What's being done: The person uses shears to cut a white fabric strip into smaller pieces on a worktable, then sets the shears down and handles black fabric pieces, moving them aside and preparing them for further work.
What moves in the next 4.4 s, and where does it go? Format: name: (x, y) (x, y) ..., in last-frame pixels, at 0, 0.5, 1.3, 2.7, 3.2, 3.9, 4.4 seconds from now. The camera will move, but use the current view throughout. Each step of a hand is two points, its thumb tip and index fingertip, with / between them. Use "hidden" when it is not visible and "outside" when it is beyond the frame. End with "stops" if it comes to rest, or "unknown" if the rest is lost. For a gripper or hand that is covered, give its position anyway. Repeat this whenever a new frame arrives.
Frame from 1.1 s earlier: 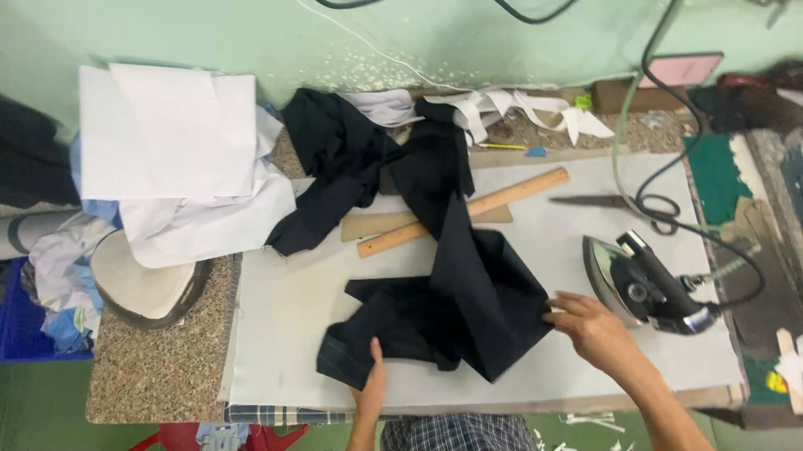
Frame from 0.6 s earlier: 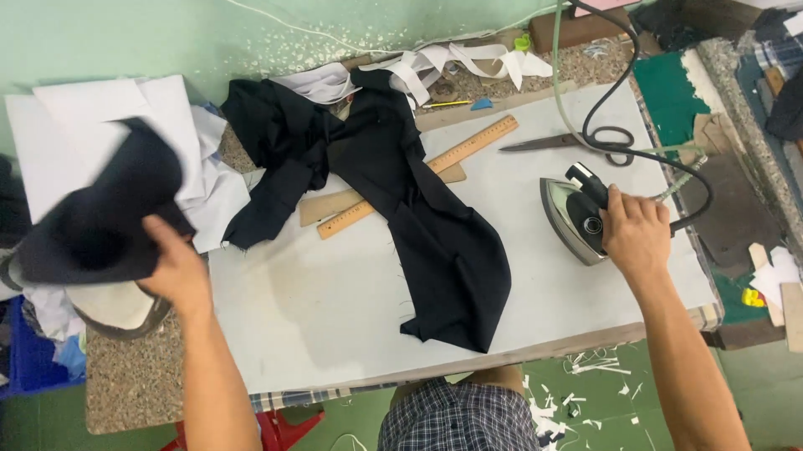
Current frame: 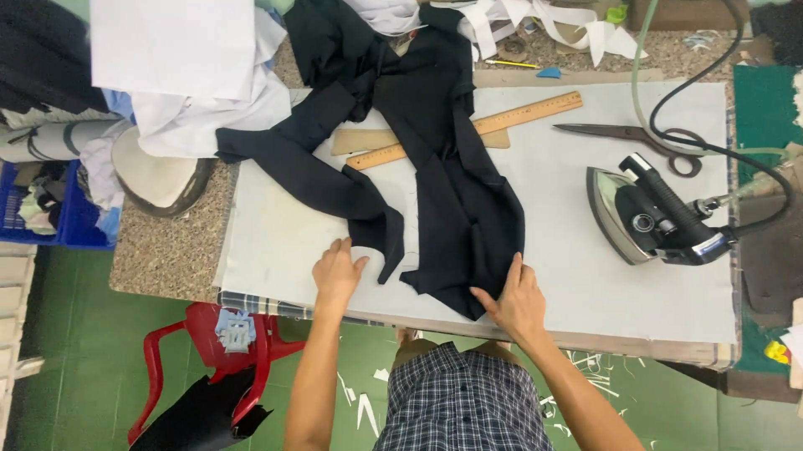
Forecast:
narrow black fabric piece: (314, 178) (316, 184) (315, 183) (292, 97) stops
large black fabric panel: (454, 200) (525, 251) (518, 239) (427, 232) (414, 224) (470, 252) (426, 327)
left hand: (365, 259)/(349, 240) (397, 262)/(389, 256) (400, 239)/(363, 204) (358, 266)/(338, 260) (314, 247)/(307, 251) (352, 286)/(364, 276) (265, 375)/(262, 360)
right hand: (473, 289)/(519, 256) (646, 328)/(626, 346) (618, 332)/(608, 346) (451, 176)/(440, 167) (500, 159)/(499, 164) (573, 307)/(571, 307) (599, 402)/(565, 381)

